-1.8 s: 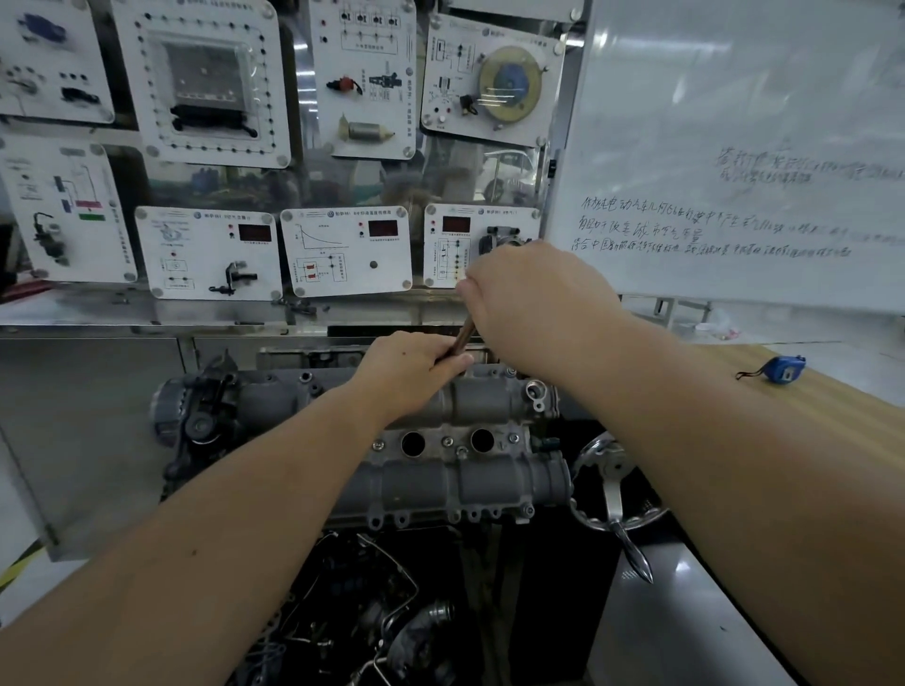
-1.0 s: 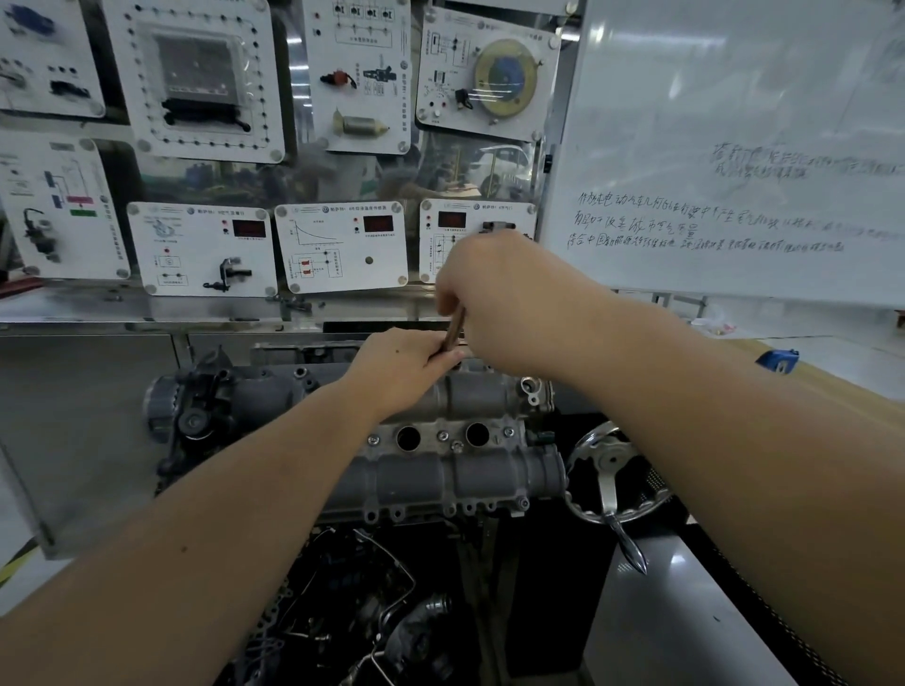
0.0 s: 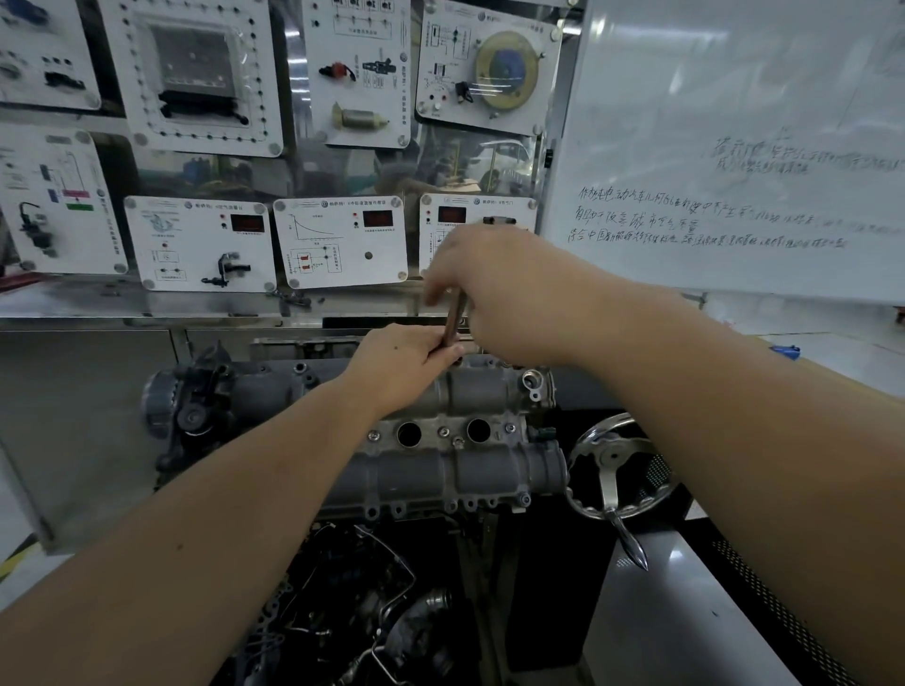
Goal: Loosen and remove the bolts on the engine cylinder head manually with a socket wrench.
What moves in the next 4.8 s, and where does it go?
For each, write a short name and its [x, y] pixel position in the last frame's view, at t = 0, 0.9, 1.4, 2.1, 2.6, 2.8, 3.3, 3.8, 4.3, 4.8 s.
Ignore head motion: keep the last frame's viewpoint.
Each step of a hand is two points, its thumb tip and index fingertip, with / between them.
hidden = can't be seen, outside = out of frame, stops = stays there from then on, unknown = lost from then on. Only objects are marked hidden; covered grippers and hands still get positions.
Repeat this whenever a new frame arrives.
chrome socket extension bar: [454, 317] [455, 324] [458, 317] [452, 331] [459, 291] [455, 325] [454, 331] [451, 329] [448, 336] [458, 306]
right hand: [472, 309]/[421, 301] [487, 282]/[456, 301] [488, 265]/[461, 283] [454, 290]/[444, 282] [434, 301]/[446, 289] [463, 274]/[479, 292] [466, 269]/[483, 289] [446, 270]/[478, 296] [431, 275]/[481, 290] [414, 323]/[430, 246]

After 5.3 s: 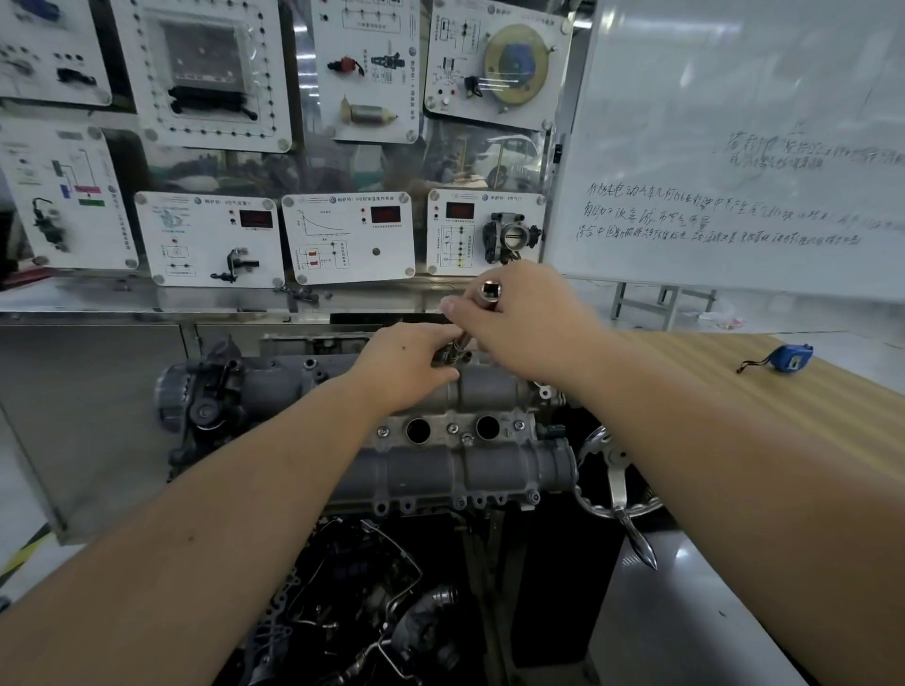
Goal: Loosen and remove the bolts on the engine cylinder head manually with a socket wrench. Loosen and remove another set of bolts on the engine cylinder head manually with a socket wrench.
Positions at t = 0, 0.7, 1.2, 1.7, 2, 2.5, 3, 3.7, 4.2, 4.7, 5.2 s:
chrome socket extension bar: [474, 317] [532, 329] [559, 342] [670, 337] [857, 437] outside outside outside [745, 411] [583, 344] [568, 348]
long dark metal bolt: [447, 355] hidden hidden hidden hidden outside outside outside outside hidden hidden
left hand: [456, 363]/[457, 334] [443, 357]/[450, 355] [470, 321]/[451, 327] [567, 357]/[568, 351] [798, 463]/[808, 462] outside outside outside [712, 402]/[754, 406] [482, 417]/[480, 379] [509, 416]/[500, 362]
right hand: [446, 294]/[470, 325] [506, 298]/[514, 330] [540, 311]/[542, 343] [645, 322]/[626, 322] [841, 449]/[806, 439] outside outside outside [745, 399]/[713, 398] [588, 324]/[580, 333] [575, 331]/[563, 350]

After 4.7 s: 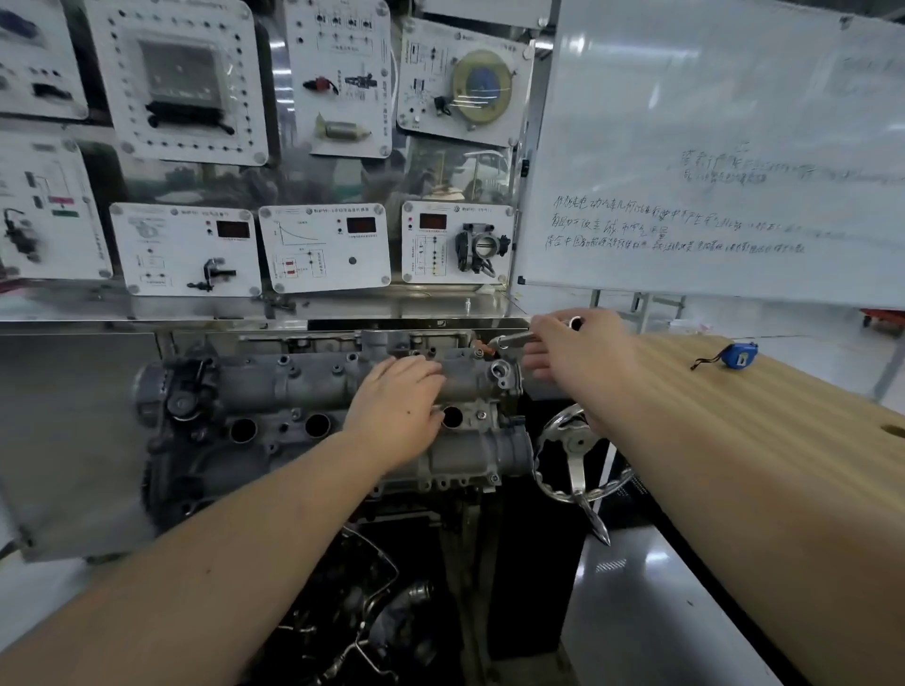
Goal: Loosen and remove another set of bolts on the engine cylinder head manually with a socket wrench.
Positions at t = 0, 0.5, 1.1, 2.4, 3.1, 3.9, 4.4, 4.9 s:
chrome socket extension bar: [529, 335] [517, 340] [504, 317] [490, 313] [498, 325] [492, 311] [487, 322] [492, 313]
left hand: [445, 407]/[444, 373] [470, 407]/[463, 358] [499, 338]/[481, 348] [495, 341]/[486, 350] [494, 339]/[484, 345] [493, 337]/[480, 350] stops
right hand: [533, 317]/[527, 325] [522, 324]/[512, 341] [508, 303]/[509, 320] [519, 278]/[502, 294] [524, 284]/[498, 299] [511, 274]/[475, 276] [485, 275]/[494, 281] [509, 262]/[516, 271]

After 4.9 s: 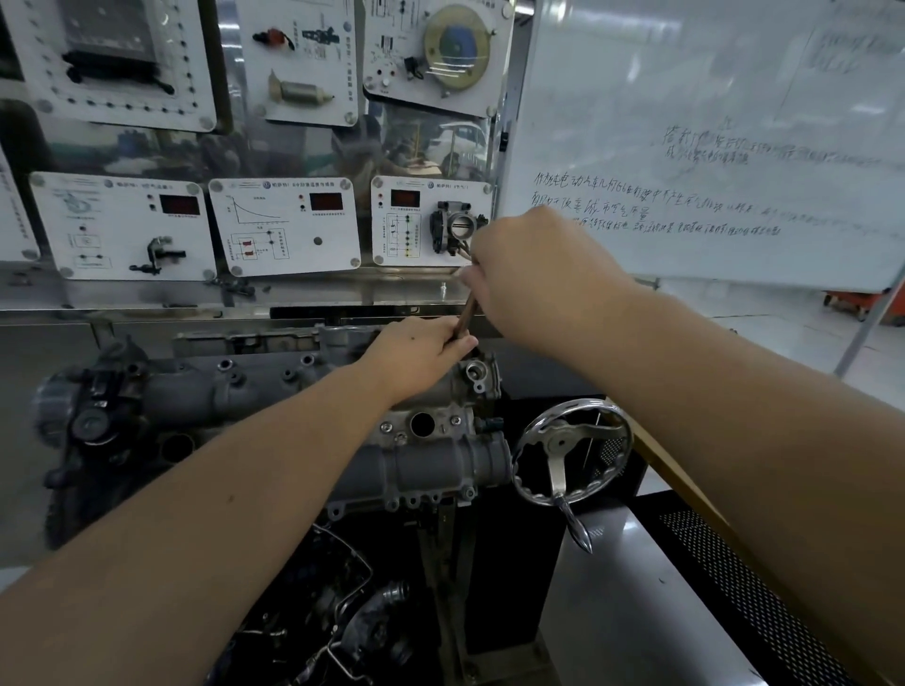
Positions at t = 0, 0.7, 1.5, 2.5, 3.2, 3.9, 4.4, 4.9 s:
right hand: [487, 254]/[495, 266] [478, 277]/[470, 294] [495, 296]/[459, 309] [486, 278]/[475, 291] [496, 291]/[466, 309] [493, 284]/[460, 299] [490, 292]/[461, 313] [485, 262]/[487, 279]

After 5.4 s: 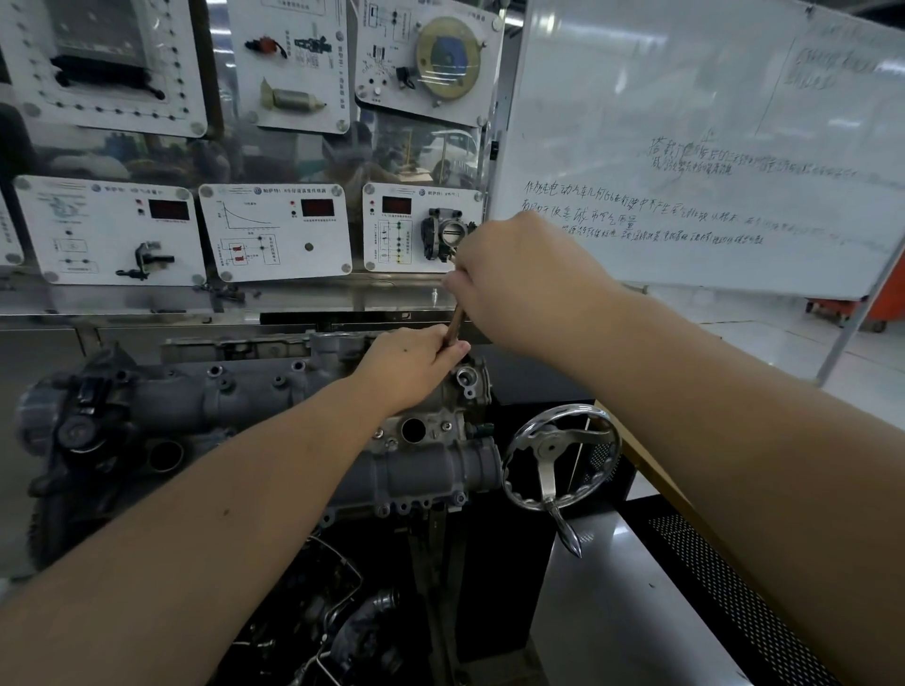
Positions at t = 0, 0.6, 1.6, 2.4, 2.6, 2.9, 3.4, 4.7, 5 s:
left hand: [462, 338]/[444, 357] [459, 338]/[437, 360] [430, 344]/[428, 369] [426, 347]/[421, 367] [449, 342]/[438, 368] [460, 339]/[435, 363] [463, 338]/[444, 358] stops
right hand: [464, 257]/[480, 290] [465, 270]/[475, 291] [445, 278]/[445, 286] [433, 285]/[439, 289] [423, 276]/[457, 295] [442, 270]/[460, 275] [443, 279]/[463, 284] [458, 290]/[437, 260] [446, 281]/[468, 294]

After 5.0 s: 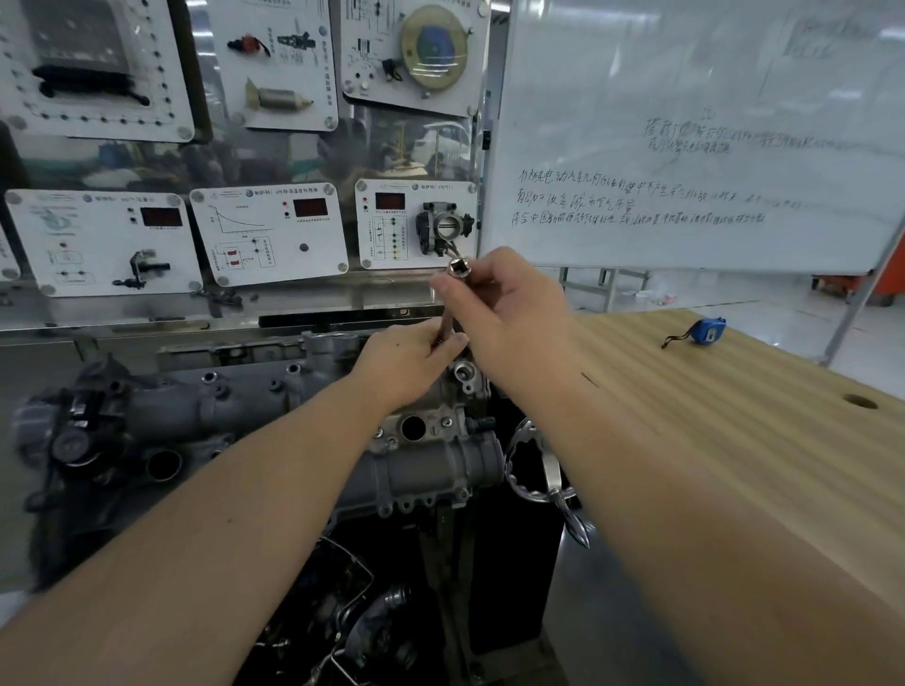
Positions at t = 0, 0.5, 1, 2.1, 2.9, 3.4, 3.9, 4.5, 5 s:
chrome socket extension bar: [451, 300] [463, 305] [475, 311] [457, 305] [450, 337] [451, 332] [459, 337] [454, 328] [455, 326]
left hand: [459, 332]/[438, 358] [429, 346]/[431, 360] [457, 351]/[443, 362] [460, 349]/[461, 358] [453, 351]/[440, 364] [448, 352]/[460, 374] [452, 353]/[462, 360] [452, 351]/[452, 361] [456, 348]/[474, 352]
right hand: [434, 276]/[458, 288] [456, 257]/[426, 267] [499, 278]/[461, 288] [479, 267]/[442, 262] [476, 273]/[468, 291] [480, 280]/[470, 293] [494, 282]/[482, 297] [483, 275]/[466, 288] [479, 276]/[467, 287]

